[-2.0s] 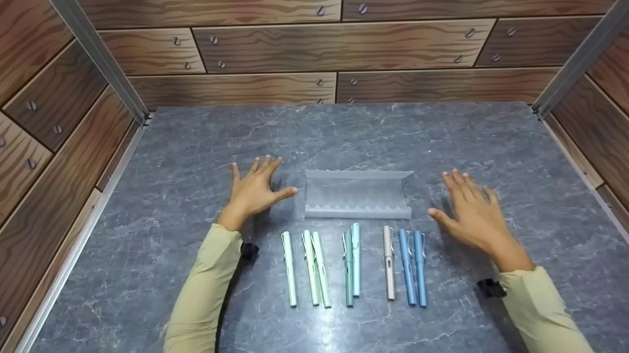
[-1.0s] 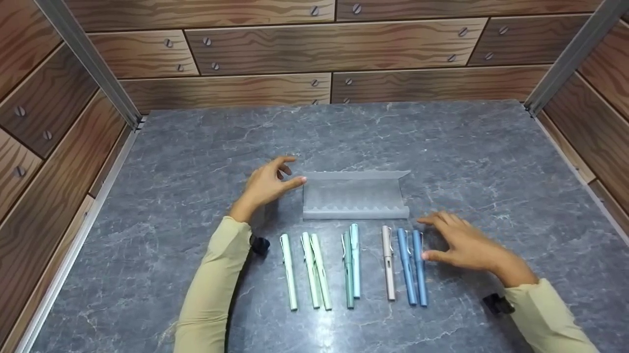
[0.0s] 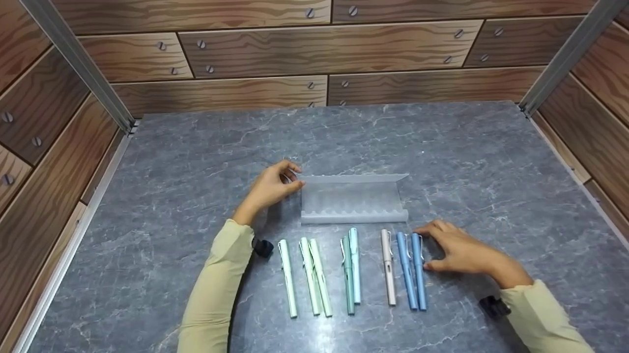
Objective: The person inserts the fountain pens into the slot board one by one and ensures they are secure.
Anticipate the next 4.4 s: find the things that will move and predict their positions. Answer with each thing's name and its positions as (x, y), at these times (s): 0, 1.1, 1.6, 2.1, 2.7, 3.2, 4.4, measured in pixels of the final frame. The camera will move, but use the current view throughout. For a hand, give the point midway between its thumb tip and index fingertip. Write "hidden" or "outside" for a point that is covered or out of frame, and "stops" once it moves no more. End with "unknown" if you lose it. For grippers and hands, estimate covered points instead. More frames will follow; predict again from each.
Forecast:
blue fountain pen: (419, 272) (425, 263) (430, 251) (427, 240) (421, 207) (415, 182) (402, 183)
right hand: (425, 251) (432, 242) (437, 231) (438, 220) (433, 193) (429, 170) (410, 173)

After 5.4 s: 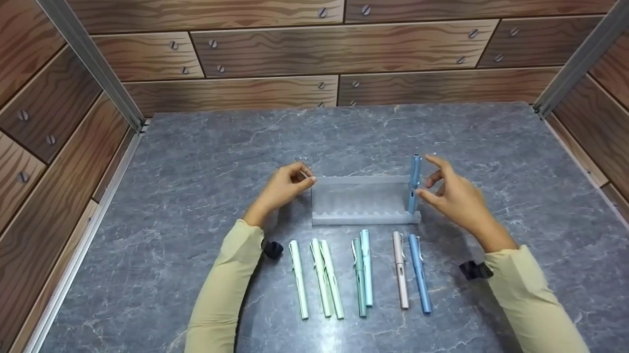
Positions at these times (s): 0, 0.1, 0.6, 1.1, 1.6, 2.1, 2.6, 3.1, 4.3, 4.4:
blue fountain pen: (420, 274) (420, 274) (420, 274) (420, 274) (420, 274) (420, 273) (423, 271) (431, 263) (431, 234) (430, 229)
right hand: (426, 179) (426, 182) (424, 216) (423, 241) (423, 249) (421, 251) (425, 250) (431, 240) (440, 215) (440, 211)

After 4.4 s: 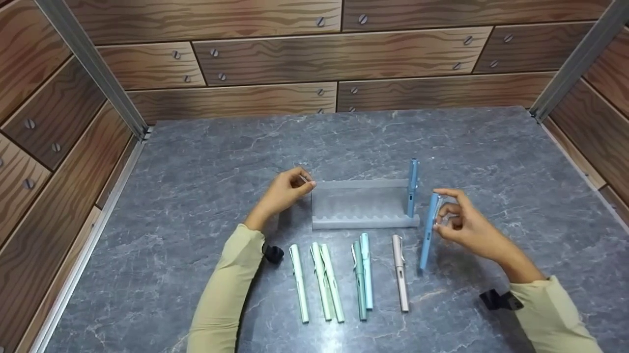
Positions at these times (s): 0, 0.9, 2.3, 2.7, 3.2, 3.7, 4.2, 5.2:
blue fountain pen: (429, 231) (423, 201) (405, 190) stops
right hand: (439, 214) (436, 190) (415, 181) (413, 181) (412, 180) (413, 181) (410, 197) (406, 244)

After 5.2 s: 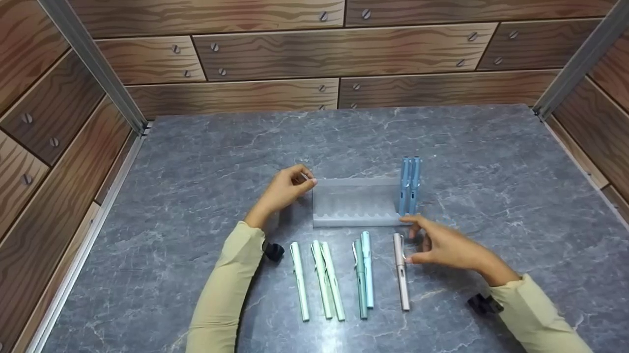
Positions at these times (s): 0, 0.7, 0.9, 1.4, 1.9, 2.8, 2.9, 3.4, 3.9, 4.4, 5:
pale pinkish-gray fountain pen: (401, 272) (401, 272) (401, 272) (402, 271) (408, 268) (414, 249) (415, 246) (415, 232) (412, 217) (406, 202) (404, 192)
right hand: (408, 242) (407, 251) (407, 252) (407, 251) (412, 247) (421, 230) (422, 228) (424, 215) (422, 203) (417, 190) (416, 181)

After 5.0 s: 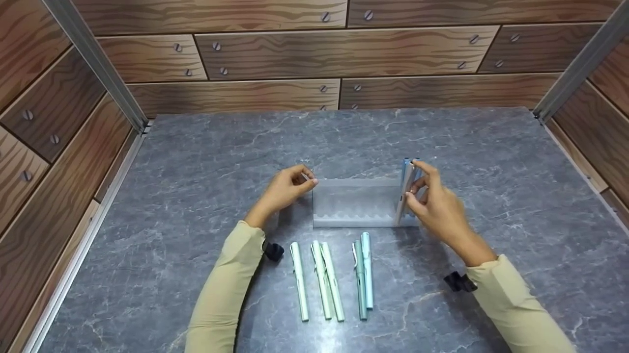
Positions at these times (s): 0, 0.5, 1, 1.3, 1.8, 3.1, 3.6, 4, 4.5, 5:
pale pinkish-gray fountain pen: (405, 193) (400, 189) (397, 189) (396, 190) (394, 190) (390, 185) stops
right hand: (417, 183) (414, 181) (410, 182) (408, 183) (405, 183) (395, 201) (383, 224) (375, 242) (374, 247) (371, 248)

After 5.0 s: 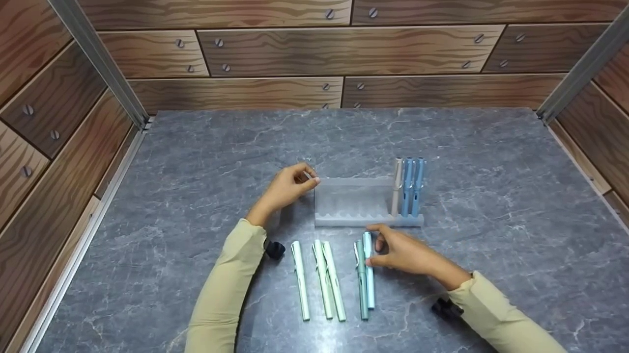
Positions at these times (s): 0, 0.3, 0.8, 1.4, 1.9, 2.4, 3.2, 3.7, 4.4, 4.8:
light aqua fountain pen: (370, 270) (369, 269) (373, 271) (380, 272) (383, 266) (387, 248) (391, 214) (394, 196) (391, 191) (388, 192)
right hand: (373, 247) (372, 248) (373, 250) (378, 250) (382, 243) (389, 228) (398, 197) (405, 185) (404, 181) (399, 186)

